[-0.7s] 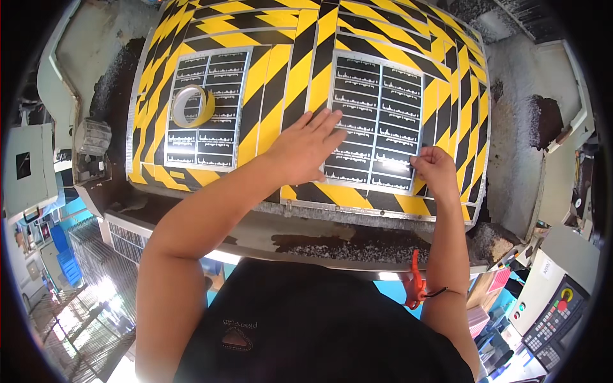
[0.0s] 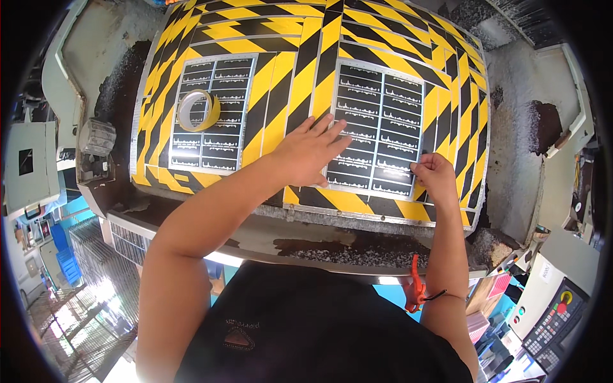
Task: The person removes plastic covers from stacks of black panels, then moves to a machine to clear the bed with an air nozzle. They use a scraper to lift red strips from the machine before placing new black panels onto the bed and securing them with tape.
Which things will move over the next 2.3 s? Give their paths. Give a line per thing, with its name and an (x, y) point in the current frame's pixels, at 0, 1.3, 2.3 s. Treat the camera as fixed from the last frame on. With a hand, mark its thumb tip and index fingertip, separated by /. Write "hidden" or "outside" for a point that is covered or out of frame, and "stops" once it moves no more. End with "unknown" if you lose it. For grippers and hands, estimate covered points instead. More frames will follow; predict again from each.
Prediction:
right hand: (413, 164)/(419, 162) (399, 171)/(424, 138) (508, 213)/(530, 216)

